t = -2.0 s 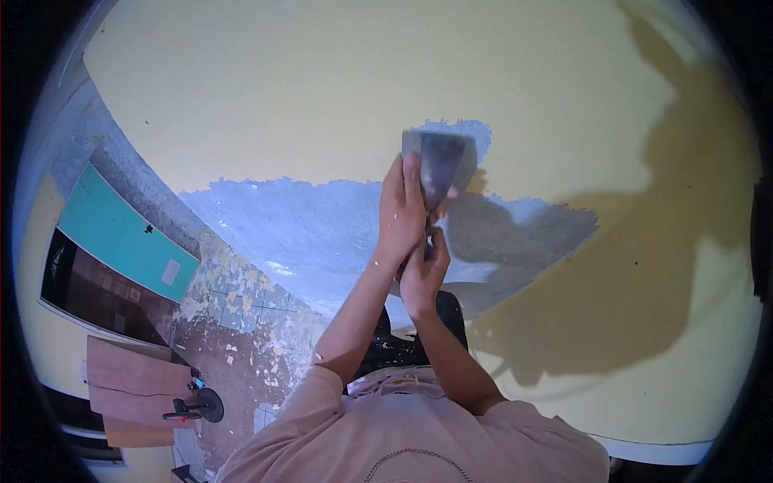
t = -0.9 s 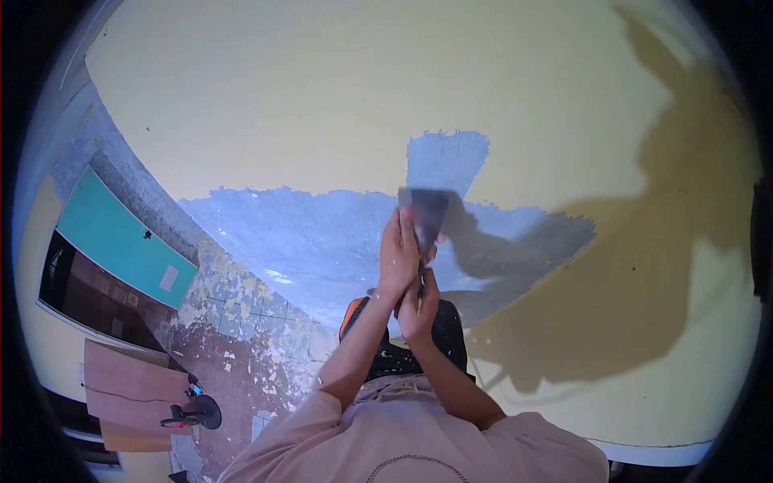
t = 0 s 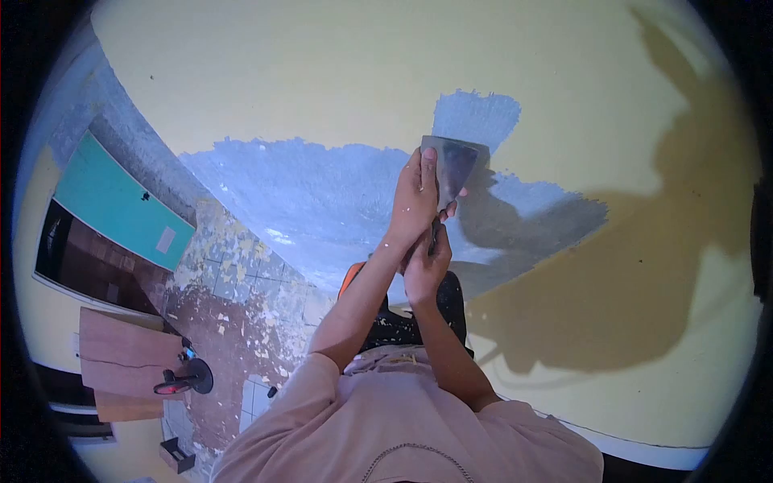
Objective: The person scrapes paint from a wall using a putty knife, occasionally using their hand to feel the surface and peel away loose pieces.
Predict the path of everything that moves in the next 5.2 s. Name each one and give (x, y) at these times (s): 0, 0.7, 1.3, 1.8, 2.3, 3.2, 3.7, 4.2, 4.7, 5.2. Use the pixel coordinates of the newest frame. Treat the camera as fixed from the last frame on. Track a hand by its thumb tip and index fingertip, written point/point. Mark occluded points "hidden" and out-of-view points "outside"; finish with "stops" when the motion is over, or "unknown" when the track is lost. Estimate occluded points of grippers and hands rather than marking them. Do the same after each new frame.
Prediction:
metal putty knife: (447, 187) (412, 292) (411, 278) (448, 204) (442, 214) (449, 199) (457, 174) (456, 164) (454, 160) (453, 157)
left hand: (432, 148)/(447, 163) (403, 268)/(409, 269) (405, 265)/(406, 267) (433, 184)/(447, 191) (432, 185)/(443, 195) (437, 173)/(448, 181) (444, 140)/(458, 150) (441, 127)/(455, 138) stops
right hand: (425, 224)/(418, 224) (352, 375)/(339, 363) (397, 306)/(395, 300) (437, 249)/(427, 258) (427, 251)/(422, 255) (432, 241)/(426, 243) (437, 219)/(426, 224) (433, 211)/(421, 214) stops

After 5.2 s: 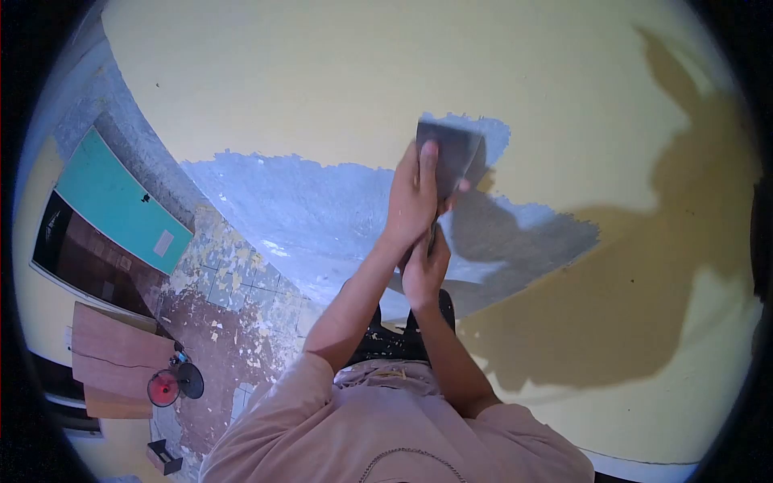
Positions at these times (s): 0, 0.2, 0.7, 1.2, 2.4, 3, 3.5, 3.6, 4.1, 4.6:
metal putty knife: (443, 179) (443, 205) (452, 185) (461, 161) (426, 226) (424, 248) (418, 241) (424, 221) (427, 197) (417, 227)
left hand: (433, 146)/(445, 162) (435, 171)/(446, 188) (443, 146)/(454, 166) (453, 116)/(465, 140) (415, 194)/(427, 208) (414, 221)/(426, 232) (409, 213)/(420, 226) (415, 188)/(426, 204) (414, 160)/(429, 178) (410, 193)/(422, 208)
right hand: (421, 226)/(412, 229) (426, 244)/(414, 248) (431, 233)/(421, 240) (438, 212)/(427, 222) (413, 265)/(406, 272) (410, 284)/(406, 286) (405, 277)/(400, 278) (410, 257)/(406, 258) (404, 240)/(401, 243) (398, 263)/(392, 269)

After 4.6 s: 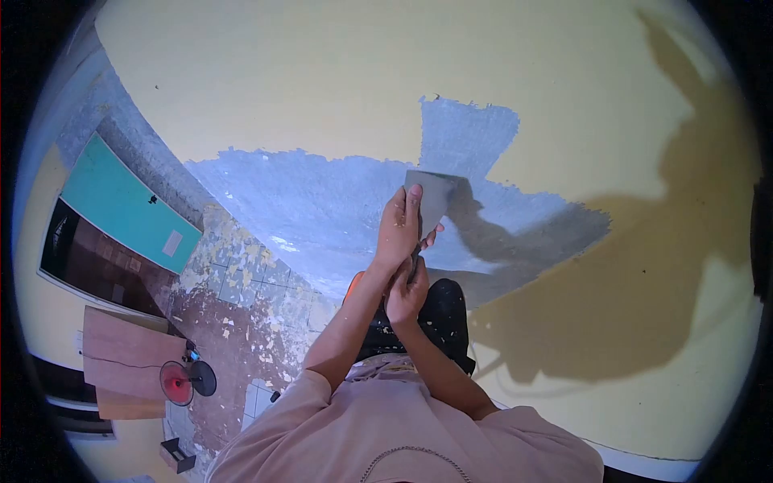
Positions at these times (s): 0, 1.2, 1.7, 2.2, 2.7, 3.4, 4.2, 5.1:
metal putty knife: (426, 219) (427, 214) (437, 188) (436, 196) (435, 192) (437, 181) (439, 172) (439, 182)
left hand: (418, 184)/(431, 199) (418, 182)/(432, 195) (424, 155)/(437, 173) (421, 161)/(437, 179) (423, 153)/(440, 170) (422, 139)/(438, 157) (421, 136)/(436, 158) (425, 139)/(439, 168)
right hand: (408, 256)/(402, 262) (406, 255)/(403, 253) (413, 232)/(407, 233) (413, 239)/(407, 241) (413, 236)/(405, 239) (410, 227)/(403, 226) (414, 221)/(408, 225) (415, 226)/(410, 234)

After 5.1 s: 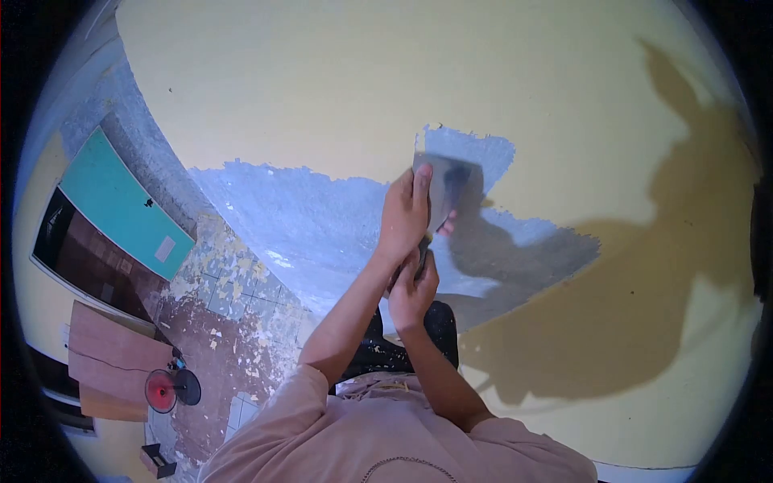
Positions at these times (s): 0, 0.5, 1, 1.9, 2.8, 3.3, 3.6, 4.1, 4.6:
metal putty knife: (437, 206) (435, 290) (428, 243) (440, 212) (434, 236) (442, 206) (435, 218) (446, 184) (426, 232)
left hand: (427, 165)/(438, 193) (426, 267)/(434, 280) (417, 216)/(427, 235) (431, 177)/(438, 204) (424, 203)/(439, 216) (431, 181)/(436, 196) (426, 183)/(439, 199) (434, 147)/(449, 163) (415, 197)/(431, 209)
right hand: (413, 247)/(407, 255) (424, 321)/(424, 309) (416, 280)/(412, 286) (424, 256)/(420, 261) (418, 273)/(413, 280) (423, 252)/(417, 262) (421, 259)/(413, 270) (423, 230)/(413, 246) (412, 271)/(406, 280)

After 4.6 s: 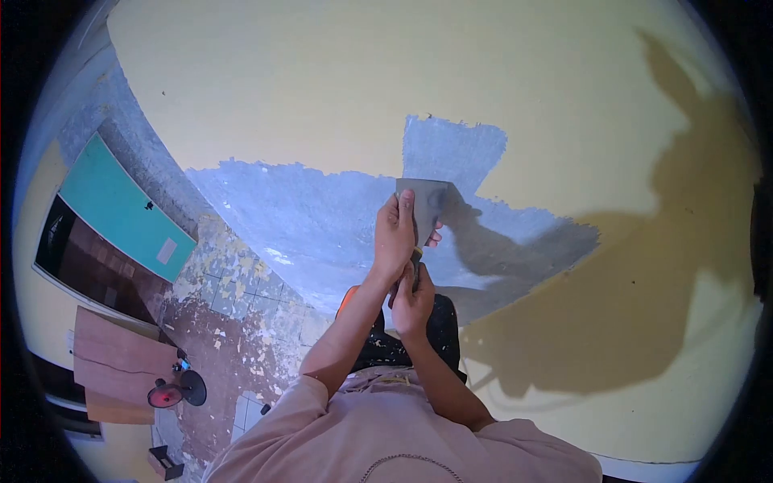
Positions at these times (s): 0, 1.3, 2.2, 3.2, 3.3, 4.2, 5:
metal putty knife: (420, 223) (412, 226) (409, 220) (415, 234) (419, 207) (420, 220) (420, 216)
left hand: (408, 189)/(425, 201) (399, 195)/(415, 209) (393, 182)/(408, 197) (404, 197)/(419, 219) (404, 169)/(420, 188) (410, 184)/(424, 200) (410, 198)/(420, 208)
right hand: (407, 264)/(402, 273) (399, 268)/(393, 273) (396, 258)/(389, 268) (402, 268)/(397, 271) (403, 248)/(400, 258) (403, 260)/(397, 265) (400, 262)/(407, 248)

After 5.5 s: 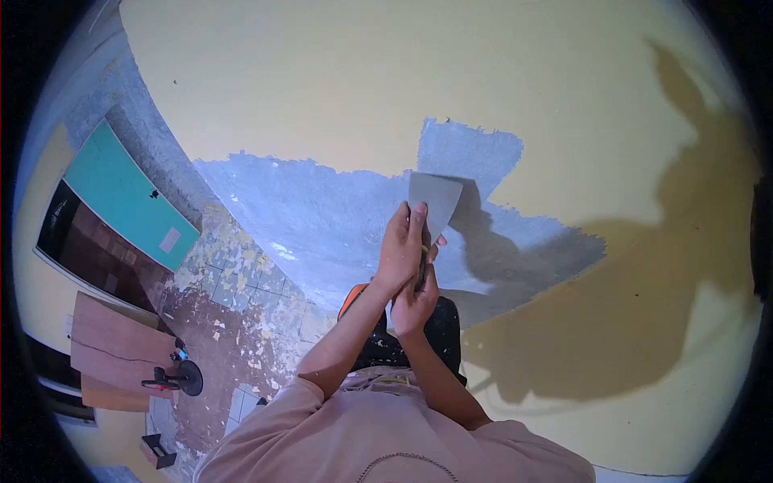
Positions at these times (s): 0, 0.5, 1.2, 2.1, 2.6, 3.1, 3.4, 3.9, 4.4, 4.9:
metal putty knife: (431, 221) (428, 218) (429, 210) (427, 208) (428, 198) (428, 192) (429, 178) (425, 219) (427, 229) (432, 204)
left hand: (420, 205)/(428, 218) (420, 201)/(429, 214) (419, 191)/(429, 205) (417, 188)/(429, 200) (420, 175)/(429, 193) (417, 168)/(432, 179) (416, 155)/(428, 174) (416, 197)/(424, 219) (420, 209)/(427, 223) (421, 182)/(429, 204)
right hand: (405, 267)/(415, 252) (406, 262)/(417, 247) (407, 254)/(416, 241) (401, 256)/(398, 250) (401, 245)/(407, 234) (407, 241)/(405, 232) (405, 233)/(408, 224) (405, 261)/(419, 242) (414, 269)/(417, 257) (416, 252)/(426, 235)

